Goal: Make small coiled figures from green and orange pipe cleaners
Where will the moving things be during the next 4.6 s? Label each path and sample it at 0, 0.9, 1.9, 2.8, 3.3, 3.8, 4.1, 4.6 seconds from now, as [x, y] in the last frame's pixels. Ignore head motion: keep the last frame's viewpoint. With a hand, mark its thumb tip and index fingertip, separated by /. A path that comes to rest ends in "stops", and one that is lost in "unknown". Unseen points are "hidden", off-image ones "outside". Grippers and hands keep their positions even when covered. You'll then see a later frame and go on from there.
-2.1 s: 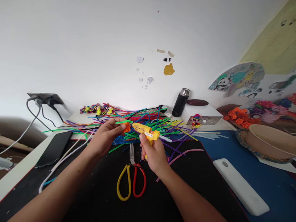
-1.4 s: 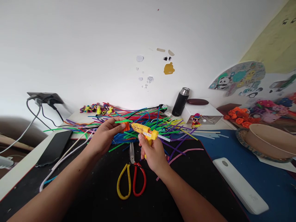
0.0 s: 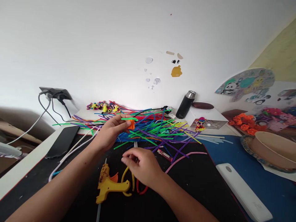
orange and green pipe cleaner figure: [131, 124] [141, 139] [144, 146] [145, 145] [145, 145] [145, 145] [145, 143] [145, 140]
left hand: [134, 122]/[131, 119] [144, 142]/[142, 142] [149, 149]/[147, 152] [147, 148]/[144, 144] [148, 148]/[144, 143] [148, 147]/[145, 142] [147, 145]/[145, 140] [147, 142]/[147, 135]
right hand: [121, 158]/[121, 159] [140, 137]/[141, 139] [144, 134]/[146, 139] [145, 133]/[148, 139] stops

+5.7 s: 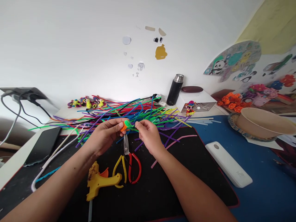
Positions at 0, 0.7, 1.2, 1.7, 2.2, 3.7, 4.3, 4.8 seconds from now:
left hand: [126, 124]/[127, 122] [125, 125]/[128, 123] [128, 125]/[130, 123] [131, 128]/[132, 120] [130, 125]/[129, 123] [127, 129]/[134, 126] [125, 127]/[130, 123] [126, 124]/[128, 121]
right hand: [134, 121]/[138, 128] [127, 127]/[130, 131] [128, 128]/[131, 134] [128, 129]/[132, 134] [128, 128]/[130, 133] [130, 132]/[132, 135] [129, 131]/[132, 135] [127, 129]/[130, 136]

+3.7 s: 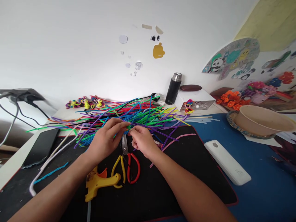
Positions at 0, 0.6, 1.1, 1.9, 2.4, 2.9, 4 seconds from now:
orange and green pipe cleaner figure: [128, 128] [126, 127] [123, 124] [116, 122] [122, 126] [122, 126] [124, 132]
left hand: [125, 129]/[132, 126] [123, 127]/[128, 123] [124, 124]/[126, 121] [117, 120]/[118, 116] [122, 125]/[124, 120] [123, 125]/[124, 121] [129, 129]/[128, 130]
right hand: [128, 132]/[130, 135] [128, 131]/[130, 135] [125, 129]/[128, 136] [125, 131]/[126, 126] [127, 131]/[125, 132] stops

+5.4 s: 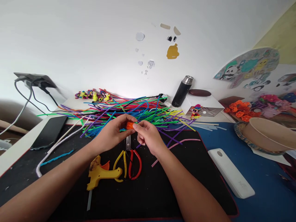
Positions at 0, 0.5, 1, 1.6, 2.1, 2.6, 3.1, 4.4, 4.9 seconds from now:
left hand: [135, 129]/[135, 122] [135, 129]/[139, 123] [133, 121]/[133, 118] [131, 118]/[129, 122] [134, 122]/[130, 127] [137, 122]/[134, 129] [139, 123]/[134, 130] [138, 123]/[133, 130] [134, 120]/[132, 127]
right hand: [133, 123]/[139, 128] [132, 123]/[138, 130] [136, 119]/[135, 129] [132, 124]/[135, 128] [134, 126]/[134, 124] [135, 127]/[135, 127] [137, 127]/[136, 127] [136, 126]/[135, 127] [136, 125]/[136, 124]

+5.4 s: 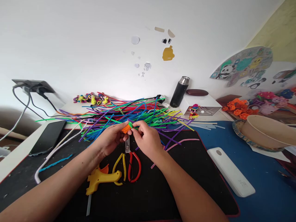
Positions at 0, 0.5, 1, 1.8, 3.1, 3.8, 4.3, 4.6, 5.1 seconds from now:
left hand: [132, 122]/[129, 130] [132, 123]/[130, 131] [132, 123]/[130, 131] [134, 123]/[131, 132] [129, 127]/[133, 124] [129, 129]/[128, 127] [128, 132]/[129, 132] [128, 132]/[130, 133] [129, 132]/[130, 135]

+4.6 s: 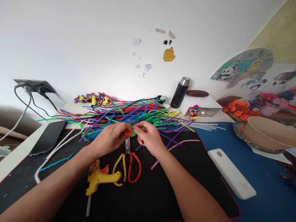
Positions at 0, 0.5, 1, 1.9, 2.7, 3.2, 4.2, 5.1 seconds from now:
orange and green pipe cleaner figure: [129, 133] [130, 133] [133, 133] [129, 133] [130, 131] [130, 130] [130, 125] [130, 125]
left hand: [129, 133]/[130, 133] [129, 133]/[130, 135] [127, 133]/[132, 137] [122, 136]/[131, 138] [127, 123]/[133, 126] [135, 136]/[136, 125] [134, 130]/[132, 122] [134, 130]/[132, 122]
right hand: [132, 127]/[135, 130] [133, 126]/[136, 130] [132, 126]/[135, 130] [131, 125]/[131, 132] [133, 126]/[135, 129] [132, 126]/[132, 127] [136, 121]/[133, 125] [135, 123]/[135, 128]

